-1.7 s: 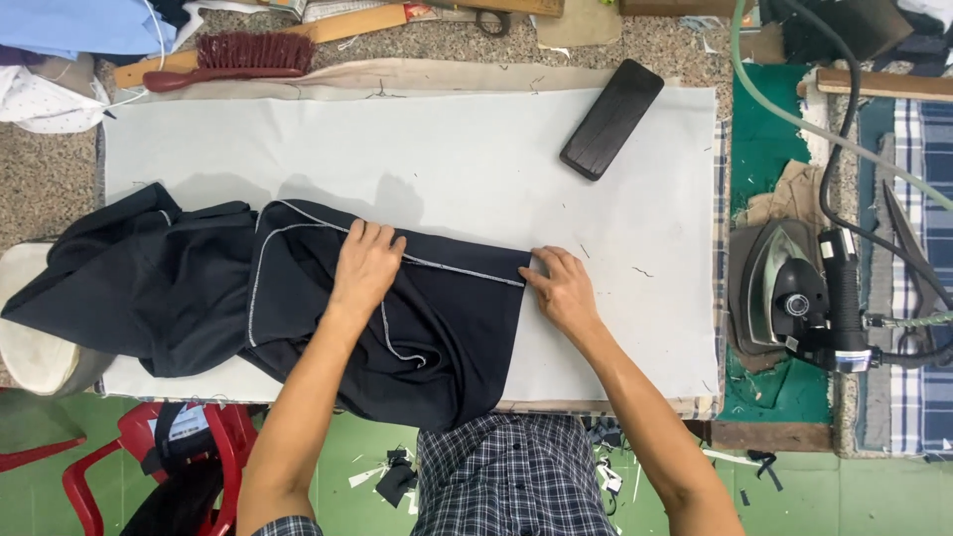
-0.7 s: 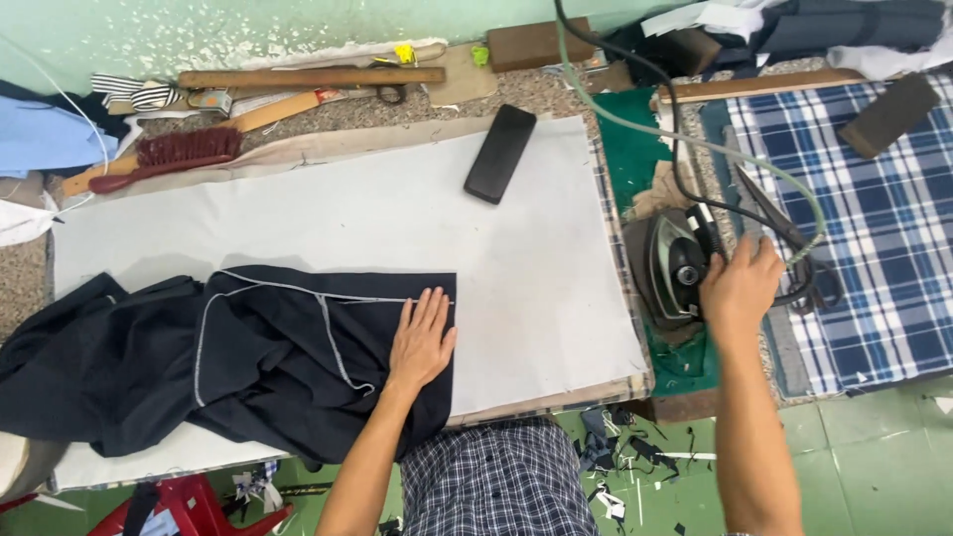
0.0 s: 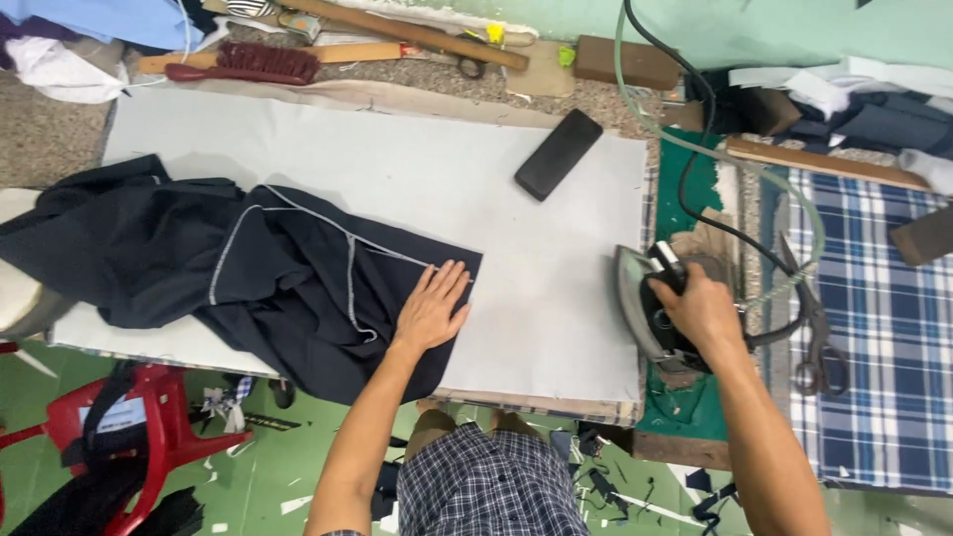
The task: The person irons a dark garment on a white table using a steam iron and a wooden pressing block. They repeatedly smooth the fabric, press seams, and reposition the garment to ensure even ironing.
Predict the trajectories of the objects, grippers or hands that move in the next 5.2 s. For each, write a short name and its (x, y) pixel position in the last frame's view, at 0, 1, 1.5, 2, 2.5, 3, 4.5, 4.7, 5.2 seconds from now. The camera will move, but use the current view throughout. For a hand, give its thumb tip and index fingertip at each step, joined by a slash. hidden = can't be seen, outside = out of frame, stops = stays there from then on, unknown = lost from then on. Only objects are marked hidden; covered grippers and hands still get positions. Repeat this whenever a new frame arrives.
dark navy trousers: (246, 268) (249, 250) (255, 250) (244, 254) (244, 258) (250, 247) stops
steam iron: (670, 310) (602, 249) (610, 254) stops
left hand: (471, 306)/(469, 274) (472, 304)/(470, 273) (422, 256)/(430, 243) (360, 256)/(366, 233) (351, 256)/(356, 249) (456, 283)/(459, 256) (434, 277)/(423, 249) (411, 273)/(399, 248) (460, 300)/(461, 268)
right hand: (652, 285)/(685, 277) (577, 230)/(589, 208) (465, 314)/(464, 277) (466, 309)/(464, 279) stops

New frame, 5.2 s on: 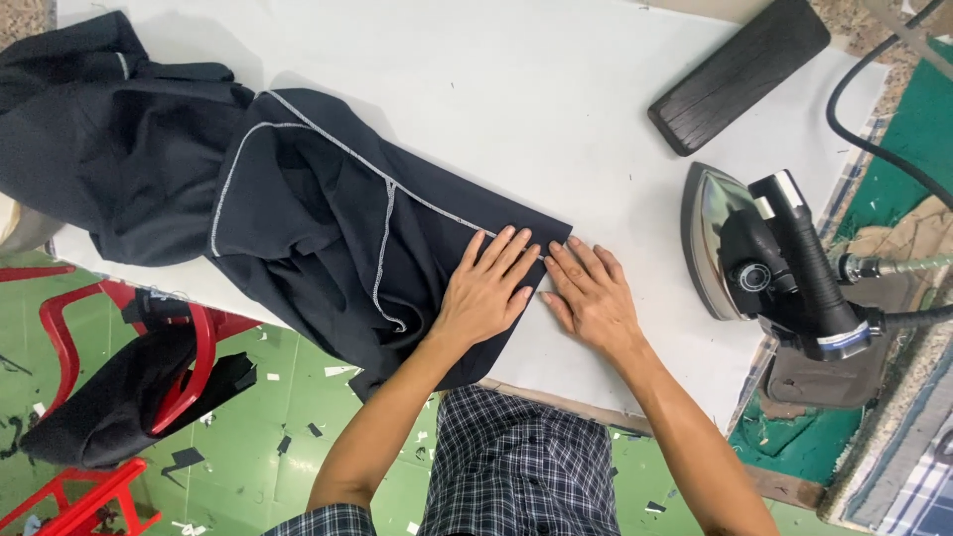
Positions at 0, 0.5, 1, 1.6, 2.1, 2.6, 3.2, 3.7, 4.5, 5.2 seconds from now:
dark navy trousers: (261, 194) (246, 199) (225, 201) (234, 192) (208, 196) (208, 196) (208, 196) (235, 190) (255, 193) (258, 199)
steam iron: (765, 261) (765, 261) (739, 256) (590, 276) (593, 269) (593, 268) (593, 268) (595, 267) (595, 252) (554, 220)
left hand: (531, 286)/(540, 245) (528, 289)/(537, 247) (530, 289)/(536, 243) (521, 282)/(535, 246) (392, 234)/(375, 185) (402, 223)/(397, 175) (440, 230)/(446, 188) (478, 240)/(485, 184) (471, 247)/(474, 190) (465, 238)/(458, 182)
right hand: (540, 293)/(544, 257) (752, 325)/(808, 289) (735, 229)/(782, 196) (564, 249)/(607, 234) (572, 243)/(609, 235) (569, 247)/(610, 234) (567, 248)/(611, 234) (569, 246)/(612, 234) (558, 256)/(591, 220) (506, 219)/(539, 187)

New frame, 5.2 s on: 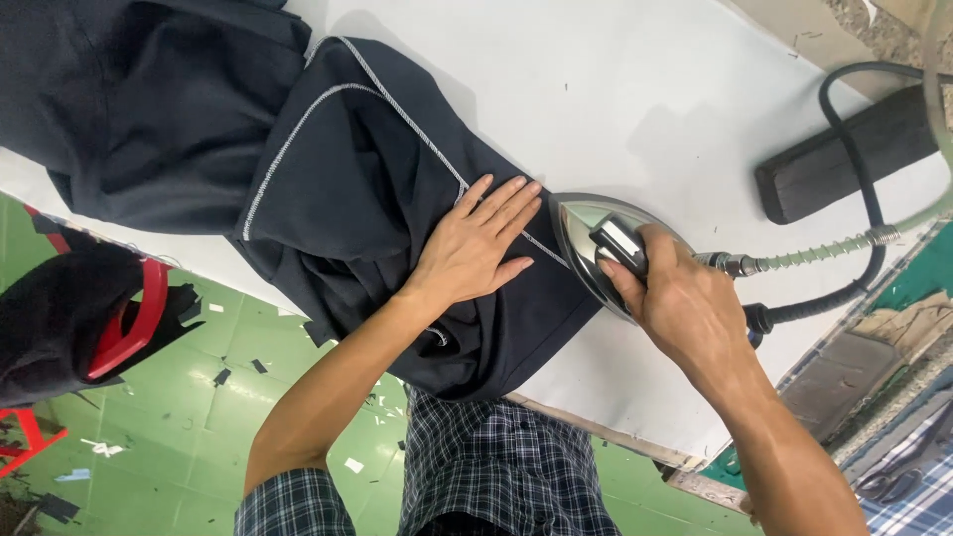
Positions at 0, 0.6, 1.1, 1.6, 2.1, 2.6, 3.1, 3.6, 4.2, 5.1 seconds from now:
steam iron: (633, 261) (604, 239) (598, 243) (600, 240) (606, 237) (608, 232) (612, 228) (608, 228) (625, 260) (726, 384)
dark wooden pressing block: (852, 153) (852, 153) (852, 153) (769, 282) (730, 353) (561, 403) (479, 409) (465, 404) (460, 259) (711, 145)
left hand: (538, 261)/(542, 198) (596, 405)/(590, 388) (824, 274)/(847, 213) (744, 350)/(762, 306) (688, 353)/(691, 377) (544, 452)/(566, 388) (440, 429)/(515, 395) (426, 429)/(500, 383) (473, 305)/(471, 245) outside
right hand: (607, 267)/(646, 237) (571, 250)/(606, 216) (569, 256)/(594, 228) (571, 259)/(588, 206) (571, 247)/(607, 225) (570, 243)/(608, 225) (566, 246)/(609, 227) (568, 243)/(605, 218) (605, 285)/(627, 251) (754, 411)/(774, 391)

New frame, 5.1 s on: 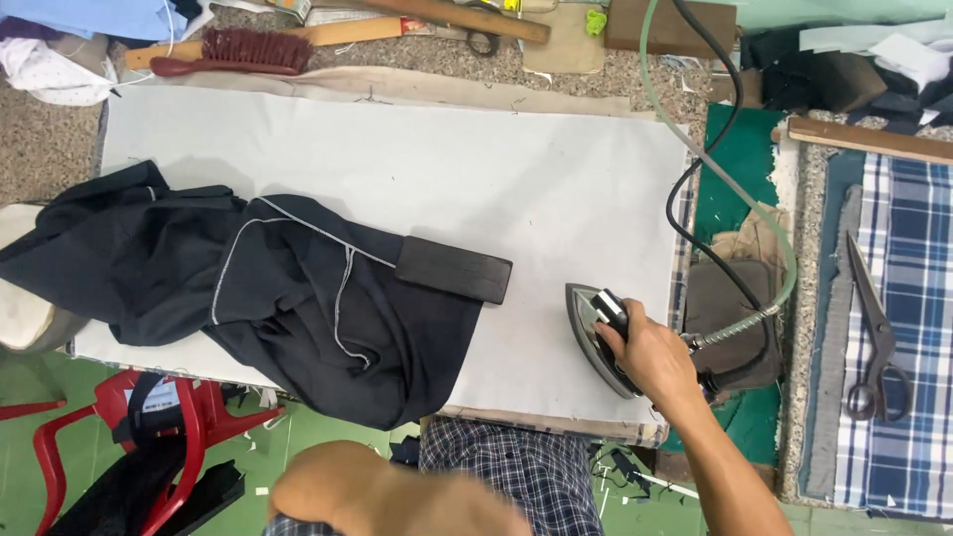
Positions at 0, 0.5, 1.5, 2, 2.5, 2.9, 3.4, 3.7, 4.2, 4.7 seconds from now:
steam iron: (622, 339) (621, 332) (624, 292) (621, 276) stops
left hand: (521, 443)/(547, 422) (528, 389)/(536, 363) (479, 258)/(489, 231) (481, 324)/(490, 280) (423, 266)/(427, 226) (405, 274)/(416, 234) (367, 425)/(374, 394) (362, 479)/(369, 451) (361, 366)/(368, 348) (371, 237)/(375, 198)
right hand: (601, 329)/(623, 314) (598, 315)/(625, 302) (615, 253)/(651, 258) (603, 330)/(637, 286) (565, 341)/(595, 321) (441, 419)/(449, 419) (432, 453)/(436, 445) (445, 514)/(448, 506) (468, 468)/(476, 458) (491, 294)/(489, 284)

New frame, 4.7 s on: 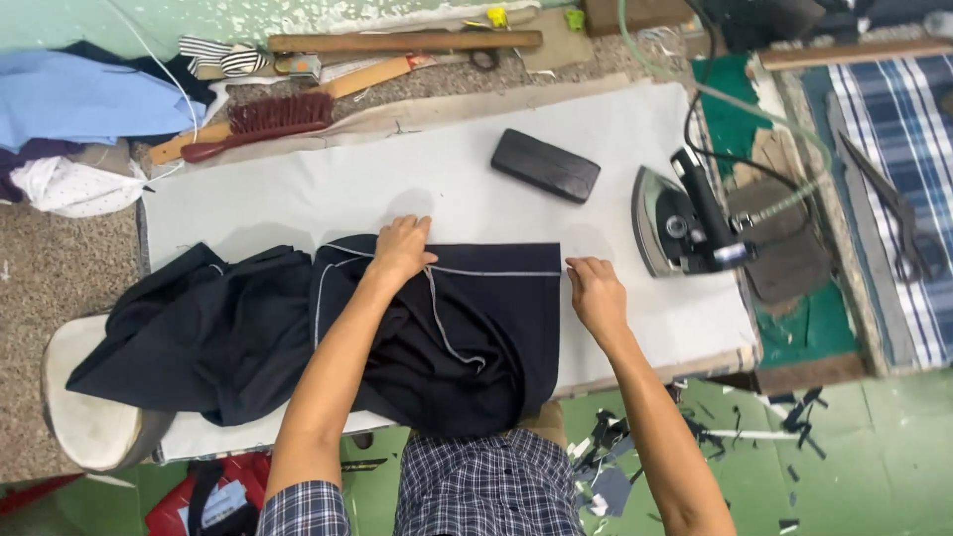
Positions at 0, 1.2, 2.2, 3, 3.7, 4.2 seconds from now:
dark navy trousers: (335, 331) (116, 106) (325, 255) (351, 283) stops
right hand: (574, 270)/(568, 262) outside (521, 339)/(515, 321) (491, 274)/(475, 254) (520, 359)/(497, 324) (520, 359)/(498, 323)

